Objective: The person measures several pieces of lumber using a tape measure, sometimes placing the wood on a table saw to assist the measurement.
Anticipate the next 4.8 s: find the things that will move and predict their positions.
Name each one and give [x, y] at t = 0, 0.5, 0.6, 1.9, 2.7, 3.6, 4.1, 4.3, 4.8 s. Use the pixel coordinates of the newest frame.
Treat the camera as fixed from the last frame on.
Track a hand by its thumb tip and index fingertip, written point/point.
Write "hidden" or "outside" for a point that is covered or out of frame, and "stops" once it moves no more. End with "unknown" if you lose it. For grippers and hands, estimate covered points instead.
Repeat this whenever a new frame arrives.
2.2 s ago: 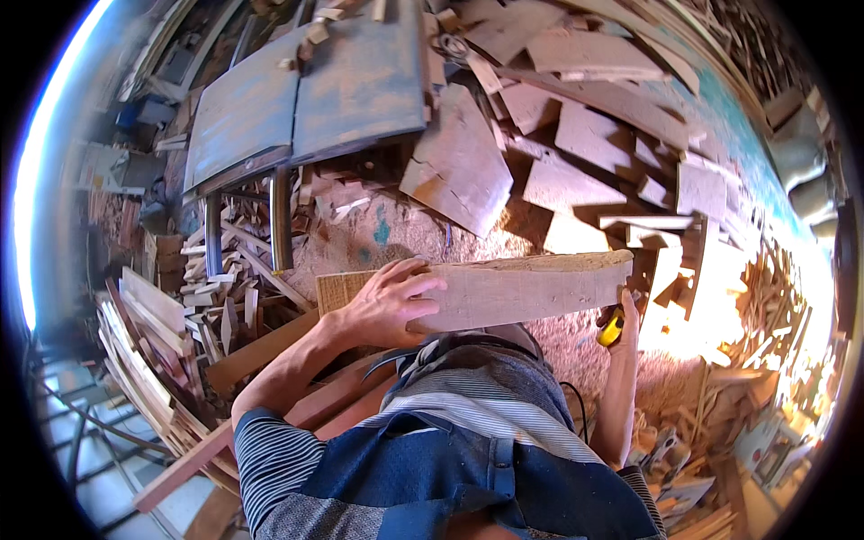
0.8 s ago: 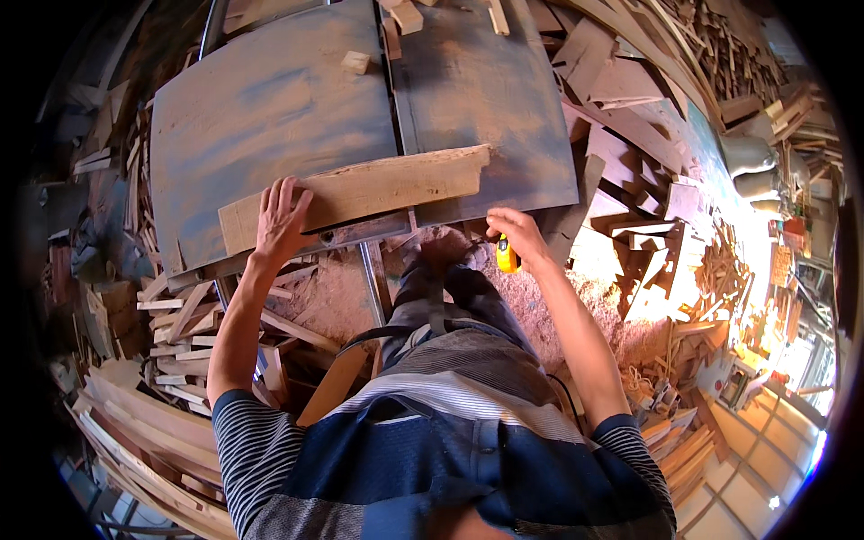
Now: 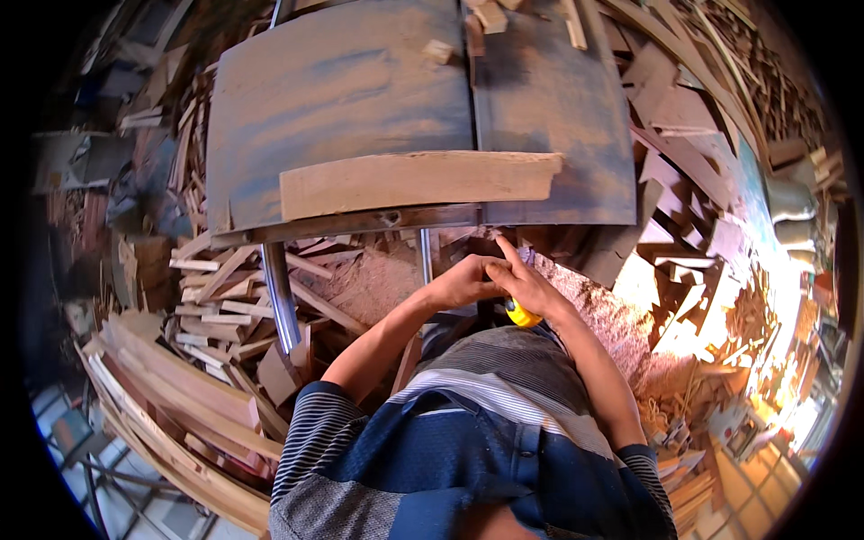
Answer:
yellow tape measure: [521, 312] [578, 222] [586, 216] [522, 225] [511, 227] [506, 231] [504, 250] [543, 306] [595, 363]
left hand: [507, 287]/[516, 275] [271, 204]/[270, 207] [281, 199]/[275, 201] [257, 203]/[251, 205] [253, 203]/[257, 209] [246, 203]/[245, 205] [243, 210]/[243, 211] [302, 204]/[296, 199] [407, 210]/[391, 161]
right hand: [491, 268]/[498, 237] [564, 199]/[567, 199] [572, 191]/[576, 192] [512, 197]/[521, 199] [507, 199]/[515, 201] [500, 204]/[509, 201] [497, 227]/[503, 217] [520, 287]/[516, 277] [573, 341]/[570, 339]

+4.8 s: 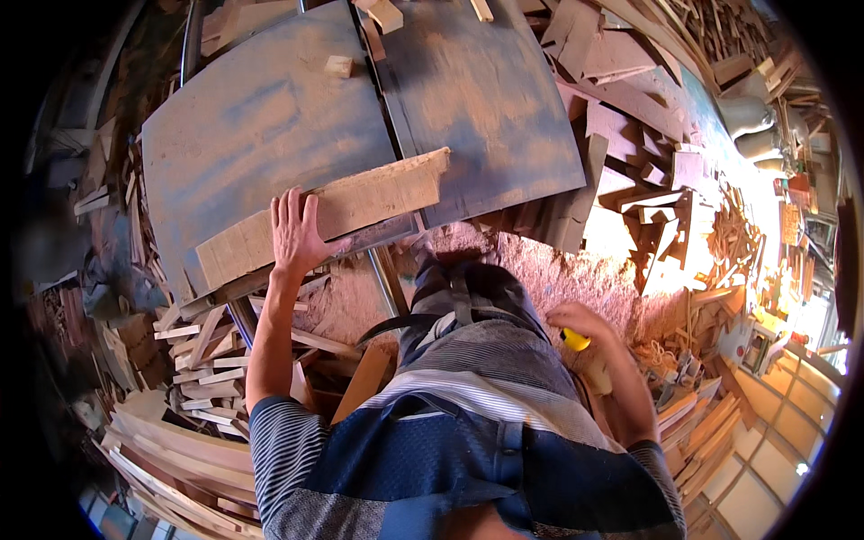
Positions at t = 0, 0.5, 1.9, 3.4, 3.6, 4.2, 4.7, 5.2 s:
thick wooden plank: [324, 212] [329, 216] [295, 115] [269, 124] [269, 143] [269, 177] [318, 181] [353, 178]
yellow tape measure: [575, 337] hidden hidden [565, 197] [522, 113] [528, 187] [529, 253] [656, 321]
short jagged wood offcut: hidden hidden hidden [380, 45] [380, 45] [383, 49] [498, 206] hidden
grey metal sliding saw table: [266, 139] [269, 141] [251, 69] [244, 73] [242, 87] [242, 107] [270, 97] [270, 97]
left hand: [345, 239]/[316, 197] [332, 234]/[304, 189] [306, 144]/[283, 100] [311, 163]/[289, 119] [320, 187]/[296, 141] [329, 225]/[305, 185] [295, 225]/[283, 169] [304, 212]/[294, 141]
right hand: [547, 322]/[544, 319] [531, 350]/[531, 355] [517, 375]/[519, 375] [556, 162]/[553, 151] [506, 87]/[506, 77] [417, 48]/[413, 41] [516, 221]/[522, 235] [678, 300]/[670, 294]

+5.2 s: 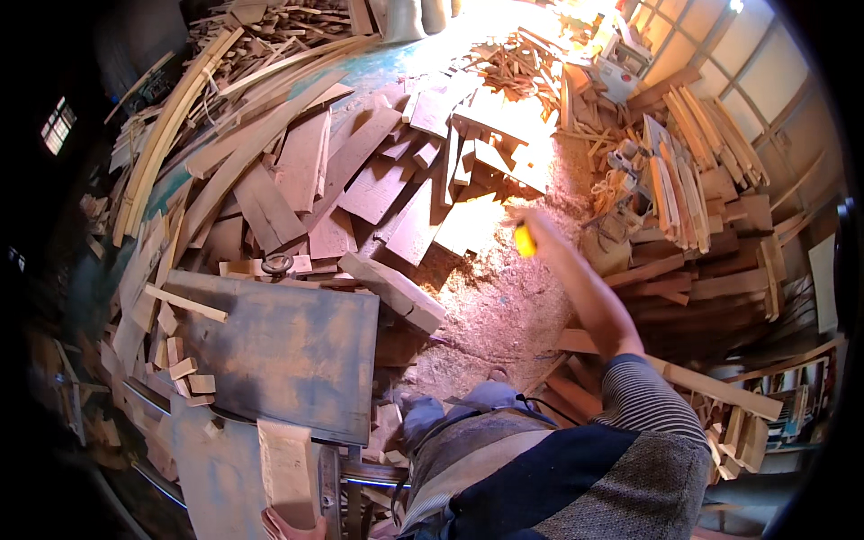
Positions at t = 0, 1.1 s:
thick wooden plank: [290, 493] [542, 259]
yellow tape measure: [524, 240] [624, 342]
left hand: [317, 511]/[265, 498] [491, 239]/[511, 227]
right hand: [507, 211]/[502, 213] [627, 308]/[605, 317]

